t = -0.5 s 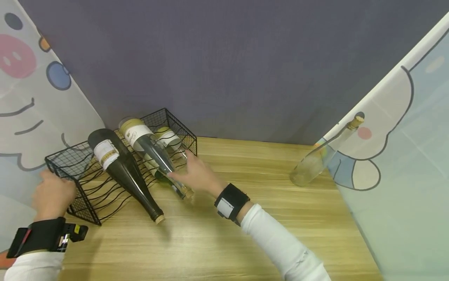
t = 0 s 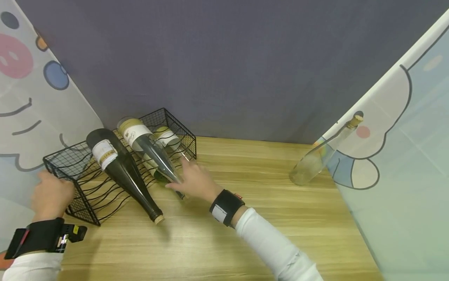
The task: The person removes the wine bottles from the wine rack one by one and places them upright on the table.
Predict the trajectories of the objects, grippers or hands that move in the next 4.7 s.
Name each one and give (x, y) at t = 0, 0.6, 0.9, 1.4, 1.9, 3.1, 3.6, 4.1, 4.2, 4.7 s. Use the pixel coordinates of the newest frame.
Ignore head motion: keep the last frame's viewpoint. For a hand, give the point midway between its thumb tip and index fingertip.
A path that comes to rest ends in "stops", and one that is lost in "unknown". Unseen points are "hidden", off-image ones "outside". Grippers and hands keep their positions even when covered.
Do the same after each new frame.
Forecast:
clear wine bottle with white and gold label: (149, 146) (148, 146) (149, 146) (149, 145) (150, 146) (157, 152) (160, 154) stops
right hand: (170, 175) (170, 175) (173, 173) (172, 172) (175, 175) (183, 181) (187, 183) (188, 183) (189, 182) (191, 186)

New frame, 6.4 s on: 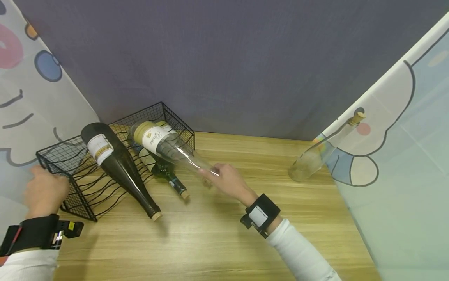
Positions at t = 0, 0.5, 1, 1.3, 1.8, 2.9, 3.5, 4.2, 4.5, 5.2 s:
clear wine bottle with white and gold label: (170, 147) (179, 138) (189, 134) (195, 134) (203, 129) (217, 129) (225, 132) (233, 137) (234, 141) (234, 146)
right hand: (201, 178) (210, 169) (217, 167) (223, 165) (233, 165) (245, 164) (249, 164) (256, 168) (257, 170) (256, 174)

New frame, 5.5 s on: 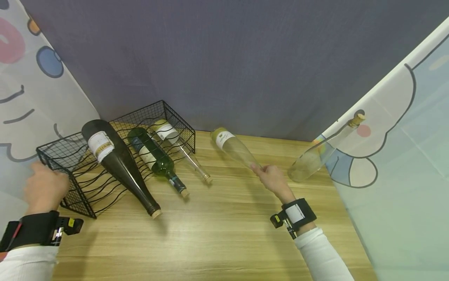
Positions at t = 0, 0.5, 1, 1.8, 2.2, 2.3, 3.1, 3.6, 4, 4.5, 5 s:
clear wine bottle with white and gold label: (234, 148) (234, 151) (235, 151) (235, 152) (238, 146) (241, 146) (245, 149) (243, 153) (245, 158) (244, 156) (247, 153)
right hand: (258, 175) (258, 177) (257, 179) (258, 170) (269, 157) (272, 154) (275, 151) (257, 159) (254, 164) (252, 161) (256, 148)

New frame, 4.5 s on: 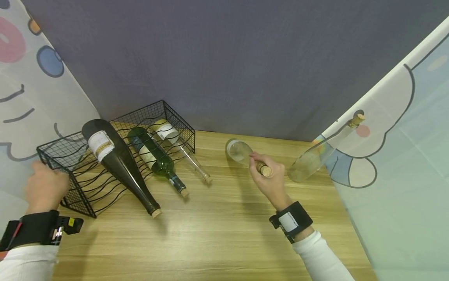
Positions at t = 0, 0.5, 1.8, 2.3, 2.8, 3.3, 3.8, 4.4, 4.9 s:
clear wine bottle with white and gold label: (244, 156) (246, 153) (247, 157) (248, 158) (249, 161) (249, 164) stops
right hand: (252, 161) (256, 148) (259, 141) (261, 139) (263, 136) (260, 132) (252, 137) (248, 141) (248, 141)

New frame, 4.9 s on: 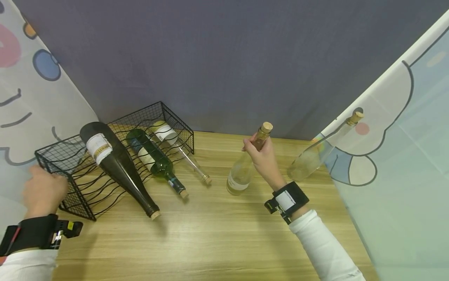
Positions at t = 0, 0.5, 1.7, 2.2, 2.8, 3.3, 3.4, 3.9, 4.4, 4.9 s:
clear wine bottle with white and gold label: (245, 165) (247, 166) (266, 164) (276, 164) (286, 166) (289, 167) (291, 167) (298, 170) (306, 173) (312, 173)
right hand: (246, 142) (250, 141) (274, 139) (287, 139) (299, 142) (305, 143) (306, 143) (315, 146) (326, 148) (334, 148)

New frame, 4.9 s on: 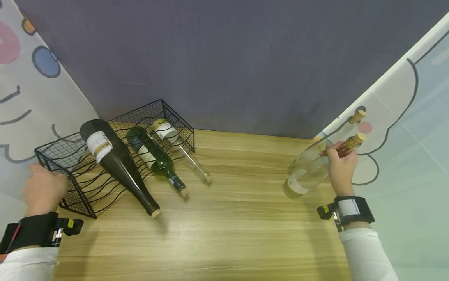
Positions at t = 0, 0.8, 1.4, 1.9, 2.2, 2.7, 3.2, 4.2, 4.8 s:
clear wine bottle with white and gold label: (314, 173) (322, 172) (327, 173) (326, 173) (326, 172) (325, 171) (330, 169) stops
right hand: (337, 147) (345, 148) (353, 148) (354, 147) (354, 147) (361, 142) (389, 130) (331, 101) (287, 97)

